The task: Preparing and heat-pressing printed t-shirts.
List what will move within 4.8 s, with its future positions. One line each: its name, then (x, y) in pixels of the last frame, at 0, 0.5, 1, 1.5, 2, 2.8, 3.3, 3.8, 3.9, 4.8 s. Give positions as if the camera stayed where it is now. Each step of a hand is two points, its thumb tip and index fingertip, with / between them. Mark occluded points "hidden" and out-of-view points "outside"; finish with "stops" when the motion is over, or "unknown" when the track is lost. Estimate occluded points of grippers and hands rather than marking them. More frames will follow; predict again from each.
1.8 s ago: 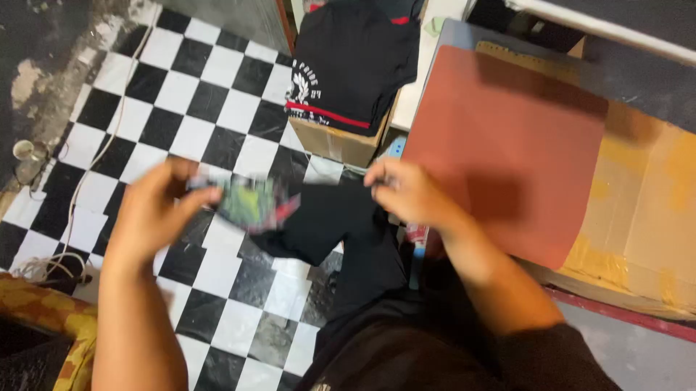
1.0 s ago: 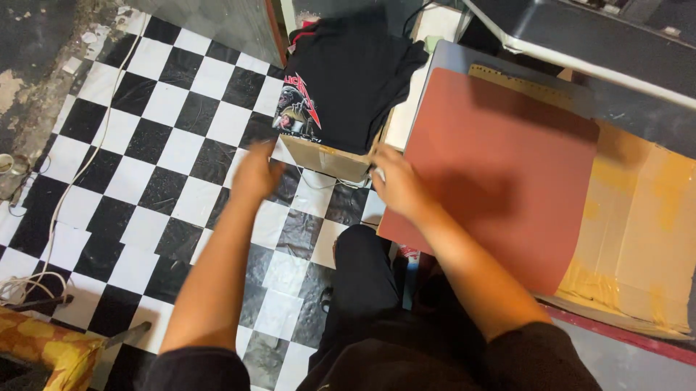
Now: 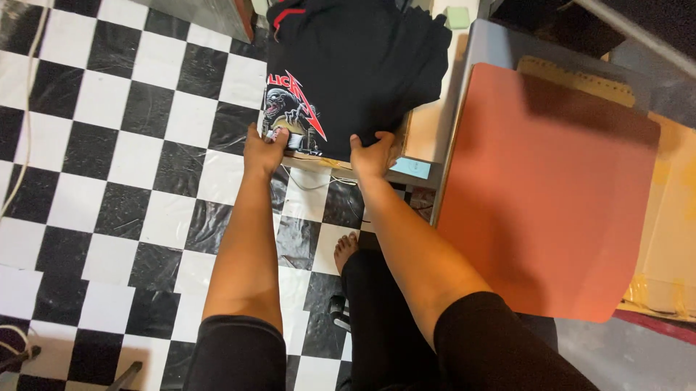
black t-shirt with red logo and colour print: (350, 76) (359, 82) (355, 91) (330, 73) (295, 223) outside outside outside stops
stack of folded printed t-shirts: (350, 80) (390, 84) (404, 130) (371, 167) outside outside outside outside stops
dark navy t-shirt with white print: hidden hidden (318, 170) (351, 173) (337, 241) outside (466, 301) (465, 292) (458, 286) (481, 327)
left hand: (286, 131)/(249, 123) (284, 118)/(271, 116) (272, 110)/(261, 109) (204, 60)/(194, 47) (129, 135)/(131, 123) (537, 353)/(508, 293) (433, 247)/(418, 228) (456, 283)/(436, 244) (446, 273)/(417, 243) (499, 324)/(498, 315)
right hand: (352, 138)/(378, 134) (349, 131)/(367, 132) (352, 127)/(373, 118) (352, 78)/(391, 48) (323, 142)/(349, 100) outside (547, 272)/(566, 246) (503, 294)/(535, 273) (508, 294)/(524, 275) (520, 358)/(502, 343)

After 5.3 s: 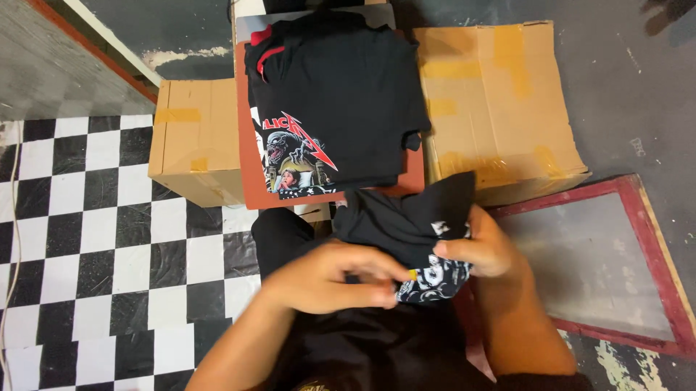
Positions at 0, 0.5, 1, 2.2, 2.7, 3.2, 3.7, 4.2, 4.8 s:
dark navy t-shirt with white print: (413, 239) (317, 266) (325, 203) (295, 205) (265, 210) (275, 197) (329, 190) (349, 193) (380, 226)
left hand: (385, 299)/(404, 279) (302, 239)/(311, 219) (240, 154)/(254, 142) (192, 160)/(187, 165) (97, 182)/(75, 204) (104, 179)/(99, 183) (227, 179)/(218, 190) (337, 171)/(346, 163) (320, 225)/(326, 192)
right hand: (436, 250)/(422, 206) (344, 252)/(325, 225) (384, 200)/(376, 195) (394, 208)/(390, 193) (421, 189)/(424, 186) (416, 169)/(415, 162) (412, 136)/(414, 137) (345, 184)/(343, 154) (408, 202)/(399, 196)

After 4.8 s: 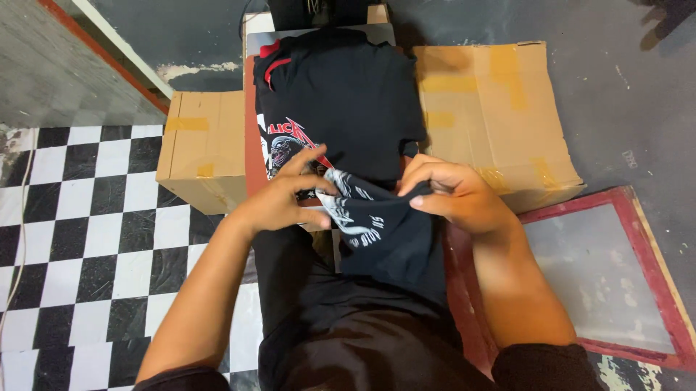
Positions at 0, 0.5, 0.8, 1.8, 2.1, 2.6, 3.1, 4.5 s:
dark navy t-shirt with white print: (386, 228) (328, 209) (254, 242) (328, 105) (328, 102) (329, 109) stops
left hand: (327, 225)/(333, 193) (259, 223)/(235, 206) (171, 215)/(166, 207) (270, 171)/(269, 160) (272, 185)/(275, 175) (279, 186)/(268, 170) (280, 190)/(269, 177) (266, 178)/(266, 176)
right hand: (414, 205)/(406, 198) (393, 184)/(385, 174) (318, 211)/(307, 205) (378, 157)/(371, 151) (374, 173)/(367, 168) (375, 175)/(366, 163) (289, 181)/(288, 160) (278, 187)/(277, 161)

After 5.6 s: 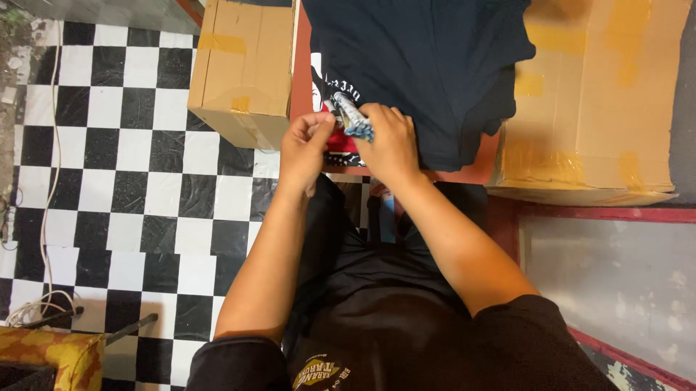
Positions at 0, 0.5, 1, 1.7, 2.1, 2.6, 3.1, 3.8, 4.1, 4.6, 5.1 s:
stack of folded printed t-shirts: (413, 85) (413, 85) (413, 85) (413, 85) (413, 85) (413, 85) (413, 85) (419, 81) (414, 90) (433, 93) (433, 93)
dark navy t-shirt with white print: (413, 76) (413, 76) (413, 76) (413, 76) (413, 76) (413, 76) (413, 76) (423, 74) (420, 85) (448, 72) (448, 72)
left hand: (330, 122)/(331, 120) (331, 141)/(319, 140) (319, 126)/(319, 124) (324, 128)/(314, 121) (331, 142)/(326, 140) (313, 141)/(312, 133) (349, 122)/(304, 101) (351, 126)/(337, 121) (343, 127)/(335, 125) (355, 163)/(362, 140) (362, 134)/(354, 129)
right hand: (356, 134)/(362, 112) (364, 133)/(368, 108) (357, 129)/(363, 106) (353, 138)/(360, 113) (355, 134)/(365, 109) (354, 141)/(360, 111) (452, 128)/(493, 106) (429, 129)/(478, 115) (428, 140)/(468, 119) (411, 160)/(417, 141) (415, 145)/(423, 137)

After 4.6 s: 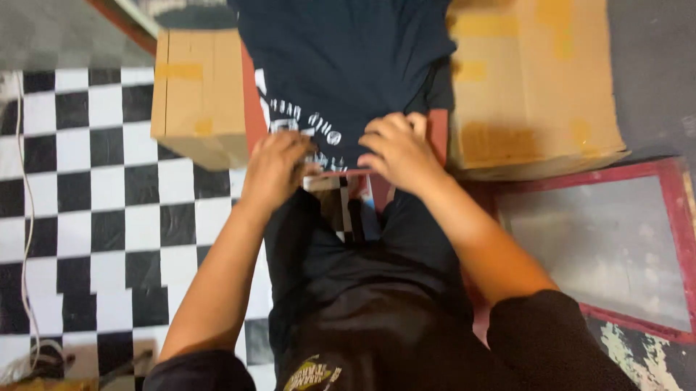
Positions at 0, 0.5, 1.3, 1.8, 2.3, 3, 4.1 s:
left hand: (311, 175)/(313, 153) (312, 147)/(305, 144) (316, 149)/(322, 145) (337, 166)/(327, 137) (317, 131)/(309, 123) (312, 134)/(323, 126) (311, 117)/(306, 112)
right hand: (361, 164)/(363, 146) (361, 150)/(368, 142) (366, 184)/(365, 160) (367, 139)/(372, 136) (374, 132)/(372, 129) (359, 166)/(365, 153) (364, 132)/(356, 126)

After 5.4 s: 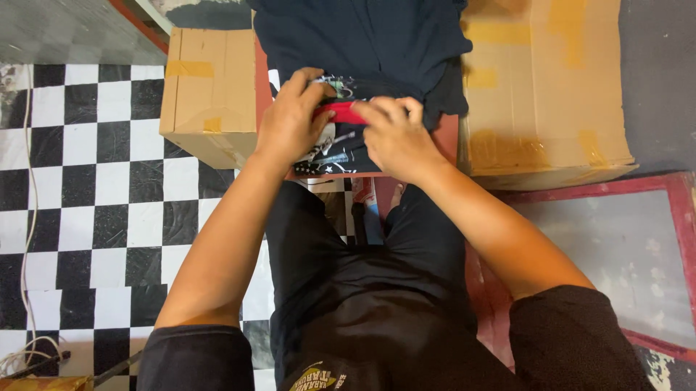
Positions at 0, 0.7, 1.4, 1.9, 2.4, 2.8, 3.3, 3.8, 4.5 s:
stack of folded printed t-shirts: (361, 85) (361, 85) (362, 78) (374, 85) (390, 104) (566, 103) (616, 91) (574, 106) (574, 106)
dark navy t-shirt with white print: (361, 49) (361, 49) (369, 72) (384, 77) (401, 97) (580, 97) (620, 86) (574, 104) (574, 104)
left hand: (329, 114)/(327, 93) (329, 201)/(322, 174) (308, 128)/(300, 124) (301, 115)/(311, 121) (311, 134)/(313, 118) (471, 85)/(467, 54) (511, 74)/(503, 31) (392, 158)/(391, 140) (364, 194)/(366, 187)
right hand: (370, 146)/(374, 143) (377, 189)/(375, 159) (401, 124)/(456, 79) (413, 127)/(400, 134) (436, 135)/(429, 113) (630, 143)/(610, 118) (551, 145)/(554, 149) (492, 148)/(507, 135) (495, 109)/(503, 108)

